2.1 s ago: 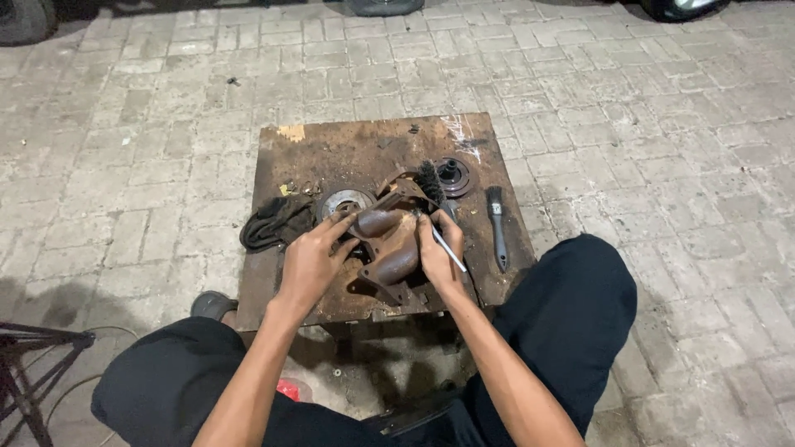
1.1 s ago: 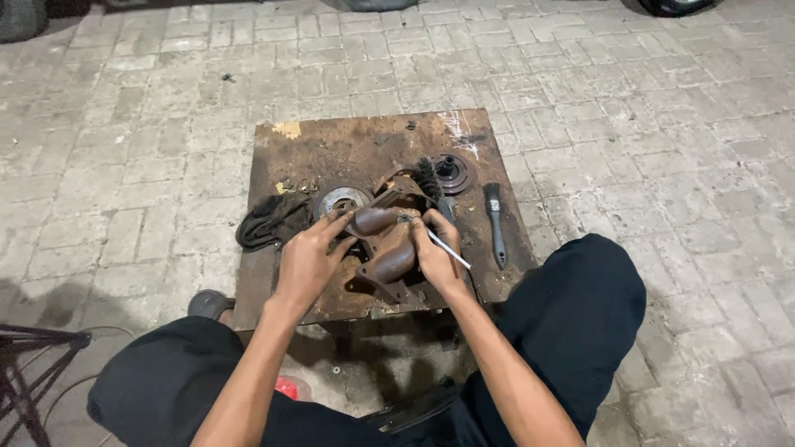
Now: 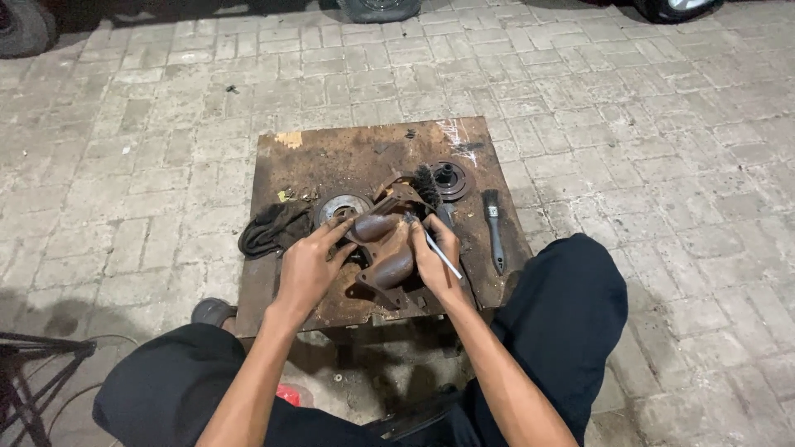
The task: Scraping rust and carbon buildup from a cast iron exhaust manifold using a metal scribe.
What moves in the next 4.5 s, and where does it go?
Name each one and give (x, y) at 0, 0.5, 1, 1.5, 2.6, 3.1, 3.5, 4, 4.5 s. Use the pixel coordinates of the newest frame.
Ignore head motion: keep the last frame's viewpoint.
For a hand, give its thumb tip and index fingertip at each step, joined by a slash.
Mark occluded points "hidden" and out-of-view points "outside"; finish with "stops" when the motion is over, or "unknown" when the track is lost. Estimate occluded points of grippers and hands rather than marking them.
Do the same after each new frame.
thin silver metal scribe: (436, 248) (438, 249) (426, 255) (434, 242) (431, 254) (438, 241) (438, 245) (464, 212) (455, 214)
right hand: (414, 223)/(412, 240) (418, 223)/(418, 241) (404, 225)/(407, 242) (418, 218)/(419, 233) (406, 230)/(408, 244) (420, 218)/(421, 233) (419, 218)/(420, 234) (438, 210)/(451, 218) (428, 225)/(422, 214)

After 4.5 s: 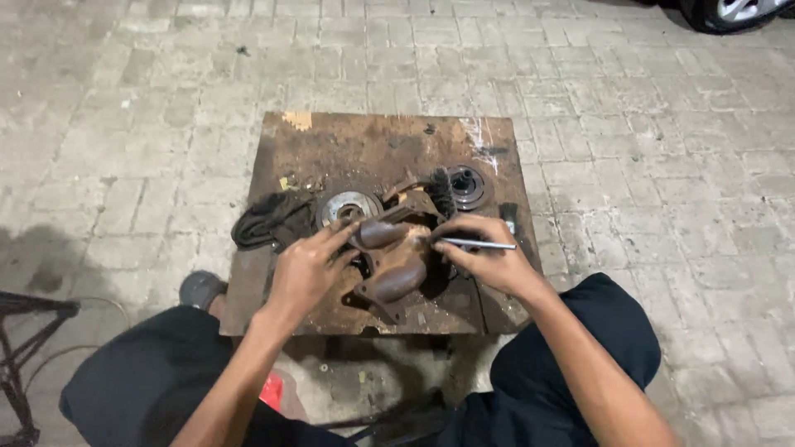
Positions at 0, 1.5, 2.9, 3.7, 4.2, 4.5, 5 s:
thin silver metal scribe: (470, 242) (461, 245) (462, 250) (448, 266) (460, 252) (449, 271) (456, 265)
right hand: (439, 250)/(434, 237) (433, 239)/(433, 237) (423, 243)/(435, 240) (408, 268)/(421, 256) (420, 247)/(437, 244) (415, 266)/(426, 258) (442, 262)/(429, 258)

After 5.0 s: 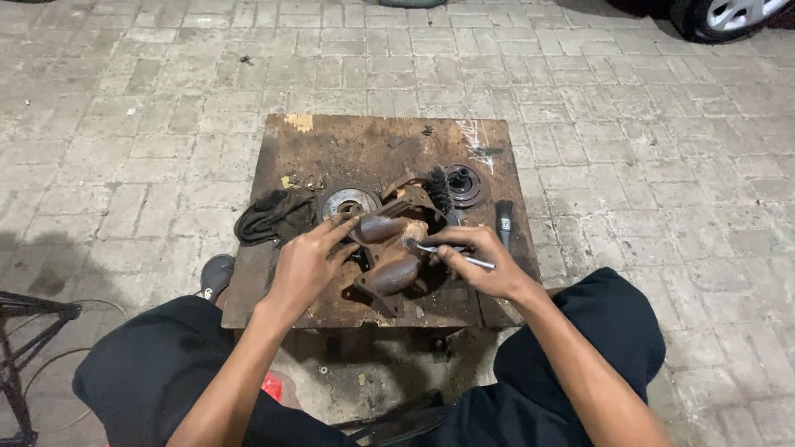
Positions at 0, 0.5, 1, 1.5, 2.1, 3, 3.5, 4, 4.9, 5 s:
right hand: (439, 251)/(426, 247) (451, 238)/(440, 247) (449, 239)/(446, 252) (439, 248)/(441, 256) (449, 227)/(452, 242) (439, 239)/(440, 253) (450, 231)/(452, 245) (446, 231)/(453, 243) (435, 239)/(438, 253) (444, 233)/(446, 245)

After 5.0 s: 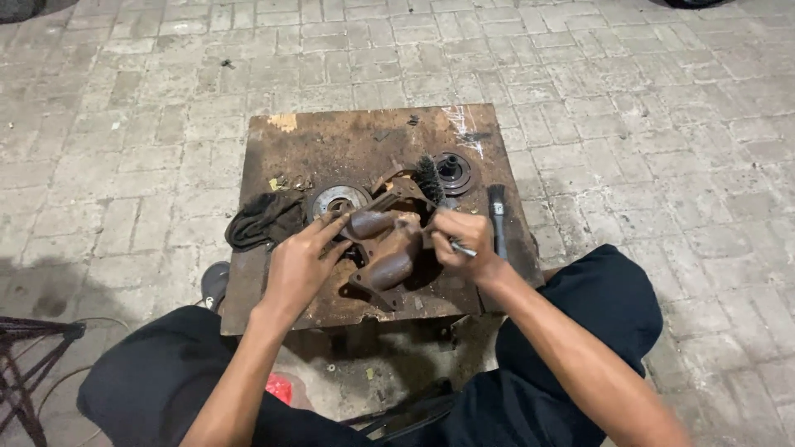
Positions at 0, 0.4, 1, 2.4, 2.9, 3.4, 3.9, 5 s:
thin silver metal scribe: (443, 240) (435, 255) (439, 257) (451, 239) (436, 255) (451, 238) (447, 243) (437, 261)
right hand: (434, 225)/(437, 238) (422, 243)/(429, 260) (426, 241)/(436, 254) (442, 225)/(452, 240) (425, 247)/(433, 258) (443, 222)/(449, 239) (437, 231)/(442, 242) (422, 252)/(432, 260)

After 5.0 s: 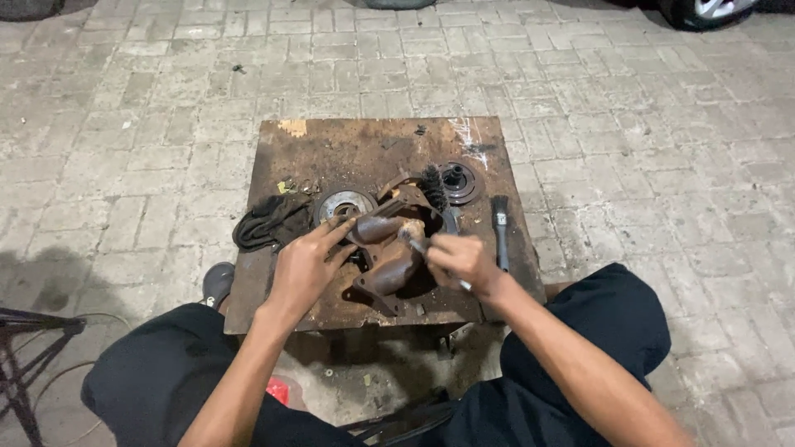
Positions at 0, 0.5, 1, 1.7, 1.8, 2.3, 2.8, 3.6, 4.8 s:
thin silver metal scribe: (442, 263) (452, 248) (453, 243) (467, 230) (467, 232) (457, 241) (452, 251) (454, 247) (445, 257)
right hand: (428, 254)/(438, 262) (439, 234)/(451, 249) (443, 230)/(445, 244) (451, 223)/(444, 217) (447, 227)/(443, 222) (433, 239)/(431, 234) (432, 246)/(429, 243) (442, 235)/(430, 247) (424, 242)/(421, 256)

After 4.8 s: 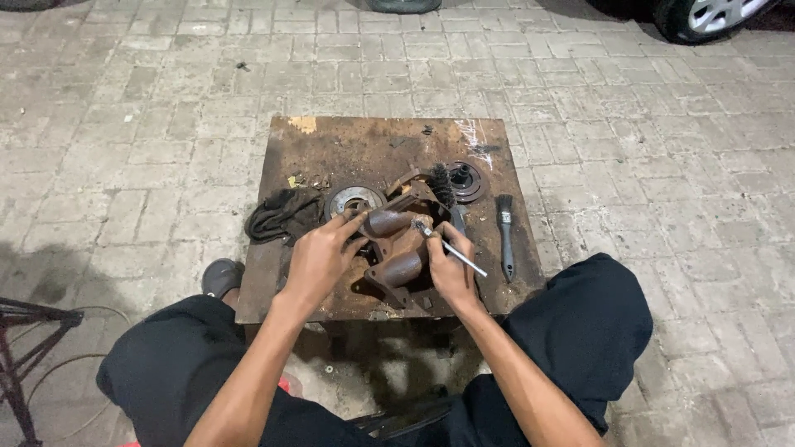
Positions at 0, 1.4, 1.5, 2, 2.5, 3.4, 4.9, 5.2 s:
right hand: (433, 236)/(430, 250) (423, 234)/(419, 248) (425, 243)/(427, 256) (420, 233)/(418, 246) (416, 231)/(418, 246) (441, 217)/(432, 228) (435, 221)/(426, 239) (419, 229)/(414, 243)

